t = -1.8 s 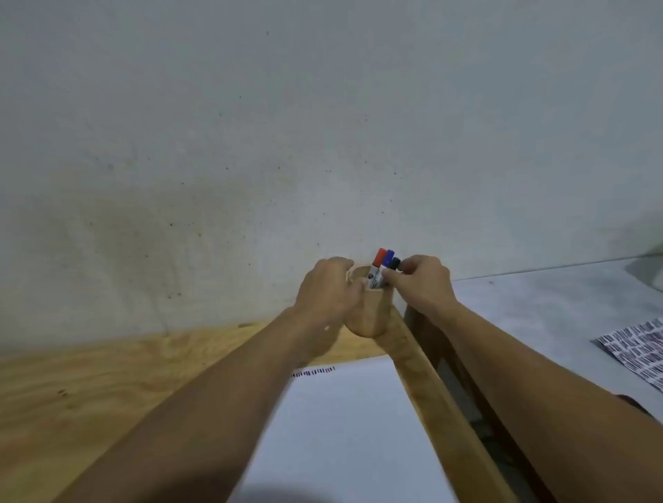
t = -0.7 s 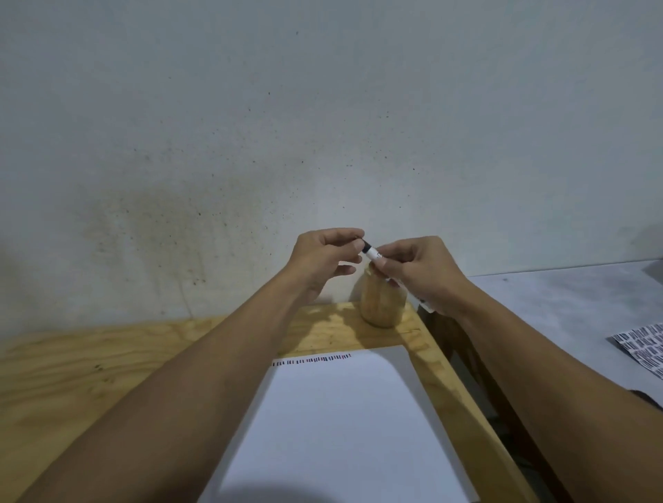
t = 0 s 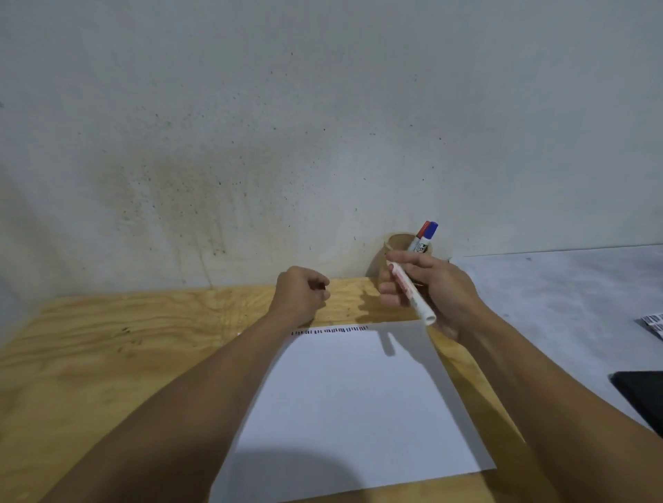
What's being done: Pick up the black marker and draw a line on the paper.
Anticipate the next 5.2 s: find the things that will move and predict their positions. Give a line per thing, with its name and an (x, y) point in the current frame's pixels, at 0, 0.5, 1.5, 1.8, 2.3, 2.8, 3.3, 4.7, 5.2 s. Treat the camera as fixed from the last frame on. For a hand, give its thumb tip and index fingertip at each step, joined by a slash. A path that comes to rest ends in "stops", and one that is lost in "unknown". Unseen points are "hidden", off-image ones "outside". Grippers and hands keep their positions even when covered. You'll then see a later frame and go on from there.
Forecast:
black marker: (411, 292) (419, 275) (425, 291) (425, 292) (425, 291) (422, 292) (422, 293) (420, 296) (415, 300)
black marker cap: (344, 264) (320, 289) (331, 275) (331, 275) (330, 275) (327, 273) (333, 274) (339, 299) (339, 299)
left hand: (328, 296)/(326, 285) (337, 303)/(317, 267) (325, 276)/(327, 267) (322, 277)/(324, 275) (327, 274)/(325, 272) (331, 269)/(313, 269) (335, 266)/(320, 269) (360, 338)/(352, 323) (359, 343)/(359, 327)
right hand: (404, 271)/(386, 263) (392, 289)/(387, 298) (398, 302)/(396, 309) (398, 303)/(396, 308) (397, 303)/(395, 310) (398, 304)/(395, 312) (397, 305)/(395, 314) (389, 311)/(393, 311) (384, 315)/(386, 315)

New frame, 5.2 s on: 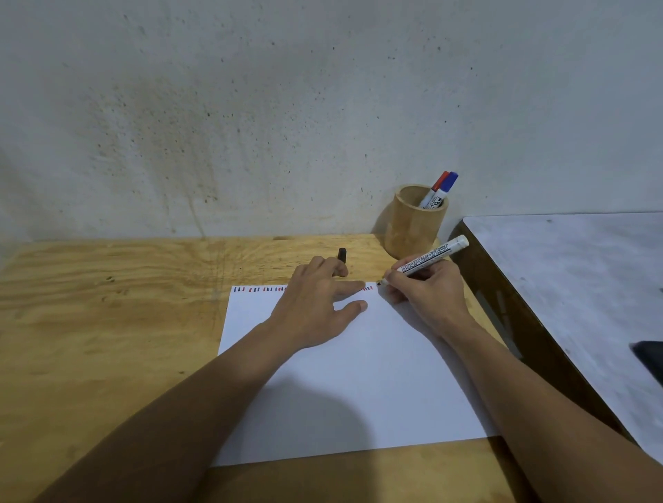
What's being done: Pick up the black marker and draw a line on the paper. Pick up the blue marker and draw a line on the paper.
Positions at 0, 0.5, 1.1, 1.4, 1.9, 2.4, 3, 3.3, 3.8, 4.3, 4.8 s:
black marker: (426, 258) (421, 263) (434, 261) (437, 260) (436, 237) (442, 233) (505, 200) (496, 158) (462, 165) (453, 172) (449, 173)
black marker cap: (342, 255) (342, 255) (342, 255) (341, 252) (360, 250) (369, 247) (425, 246) (507, 164) (441, 166) (434, 175) (430, 177)
left hand: (362, 301)/(363, 285) (362, 301)/(362, 283) (363, 297)/(357, 277) (359, 262)/(347, 247) (350, 258)/(353, 249) (363, 254)/(364, 246) (383, 258)/(371, 252) (386, 238)/(369, 214) (414, 206)/(400, 194) (401, 215)/(399, 196) (401, 215)/(400, 194)
right hand: (391, 273)/(392, 274) (388, 275)/(390, 276) (398, 271)/(400, 274) (402, 266)/(399, 259) (395, 238)/(398, 239) (395, 236)/(396, 237) (437, 222)/(429, 221) (473, 170)/(480, 168) (437, 177)/(436, 154) (445, 169)/(432, 169) (437, 174)/(433, 174)

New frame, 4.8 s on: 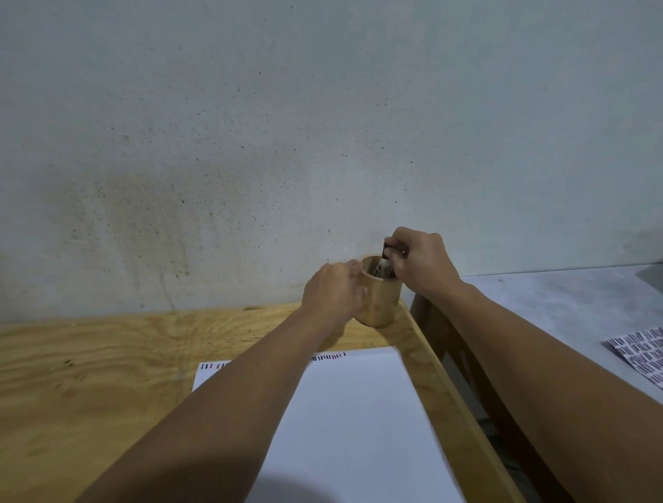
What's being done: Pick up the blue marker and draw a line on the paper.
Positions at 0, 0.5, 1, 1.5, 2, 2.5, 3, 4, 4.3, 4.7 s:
black marker: (384, 267) (365, 264) stops
blue marker: (396, 265) (396, 265) (400, 246) (363, 241) (376, 261) (410, 276) (397, 313) (377, 326) (361, 329) (355, 330)
black marker cap: (386, 250) (362, 251) stops
blue marker cap: (404, 252) (404, 252) (409, 225) (379, 261) (342, 305) (334, 319) (311, 326) (307, 337) stops
left hand: (363, 285)/(362, 265) (383, 275)/(363, 263) (381, 278)/(364, 261) (368, 252)/(371, 255) (360, 282)/(359, 281) (329, 318)/(333, 335) (309, 334)/(315, 329) (310, 356)/(292, 333) (298, 371)/(297, 351) (299, 372)/(297, 354)
right hand: (392, 247)/(389, 247) (410, 243)/(401, 240) (406, 232)/(411, 230) (405, 245)/(403, 244) (369, 245)/(368, 262) (380, 279)/(375, 294) (371, 320)/(371, 324) (345, 339)/(349, 338) (329, 343)/(336, 342) (325, 347)/(330, 346)

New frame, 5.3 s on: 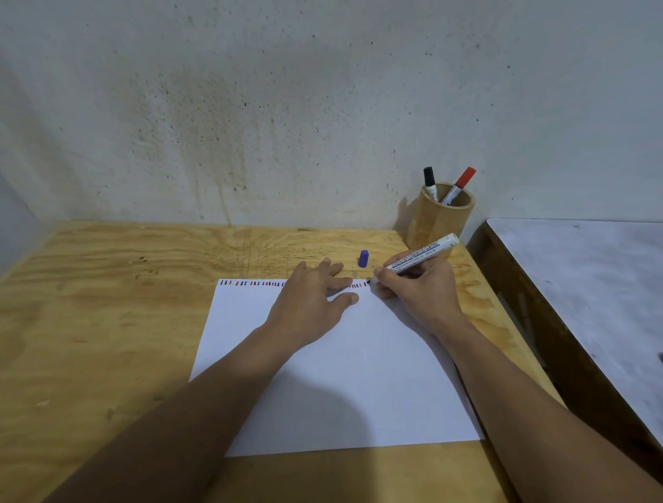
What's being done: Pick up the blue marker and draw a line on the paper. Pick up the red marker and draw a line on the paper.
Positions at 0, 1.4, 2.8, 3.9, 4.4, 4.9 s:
blue marker: (416, 256) (440, 244) (492, 177) (468, 189) stops
red marker: (457, 188) (457, 188) (457, 188) (491, 112) (438, 258) (443, 253)
blue marker cap: (363, 258) (374, 247) hidden (473, 175) stops
red marker cap: (465, 177) (465, 177) (465, 177) (521, 75) (396, 241) (339, 253)
left hand: (354, 290)/(352, 274) (369, 249)/(369, 244) (426, 203)/(419, 191) (449, 201)/(431, 190) (389, 250)/(394, 233) (334, 252)/(335, 248)
right hand: (379, 270)/(385, 271) (412, 243)/(414, 245) (513, 165)/(516, 169) (511, 85)/(513, 86) (412, 246)/(416, 262) (428, 242)/(426, 237)

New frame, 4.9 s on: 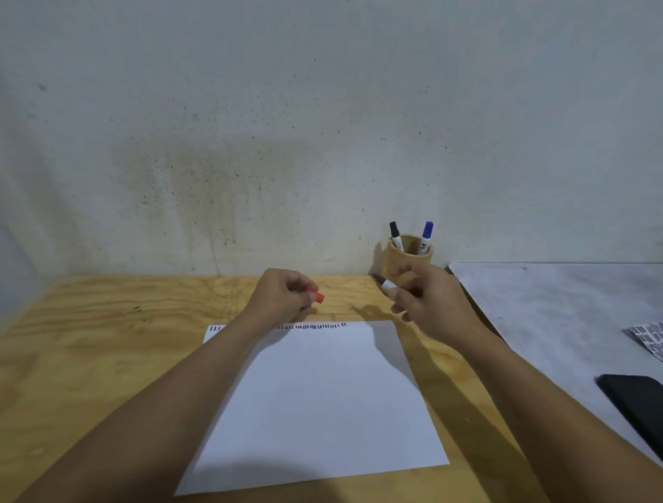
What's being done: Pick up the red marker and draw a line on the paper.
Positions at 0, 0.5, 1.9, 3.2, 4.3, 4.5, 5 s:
red marker: (402, 296) (422, 301) (386, 301) (394, 301) (398, 279) (405, 275) (453, 240)
red marker cap: (317, 298) (343, 298) (341, 304) (341, 304) (356, 282) (362, 279) (421, 270)
left hand: (313, 298)/(314, 293) (344, 306)/(344, 309) (342, 337)/(339, 313) (342, 340)/(337, 317) (348, 286)/(353, 285) (355, 281)/(357, 281) (392, 285)/(374, 274)
right hand: (391, 287)/(389, 282) (407, 296)/(390, 273) (358, 316)/(360, 313) (363, 311)/(363, 311) (376, 277)/(377, 276) (382, 271)/(379, 277) (433, 245)/(420, 254)

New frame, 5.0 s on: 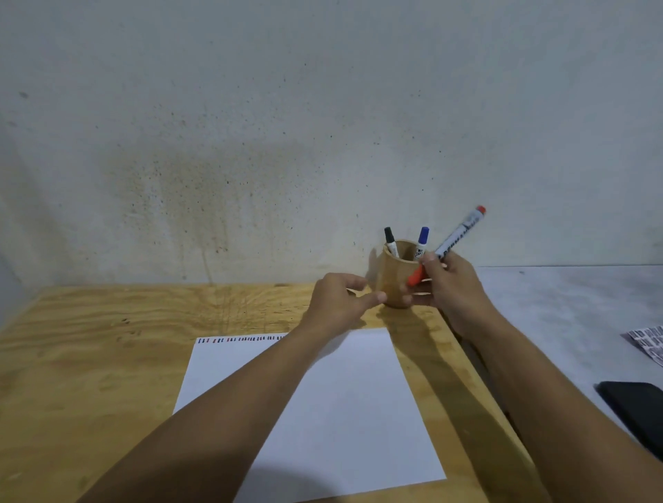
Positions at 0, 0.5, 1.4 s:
red marker: (448, 246) (435, 230) (410, 249)
red marker cap: (416, 277) (414, 261) (411, 237)
left hand: (386, 293)/(369, 281) (391, 251)/(384, 258) (400, 257)/(389, 245)
right hand: (428, 251)/(415, 260) (447, 218)/(452, 217) (406, 226)/(411, 226)

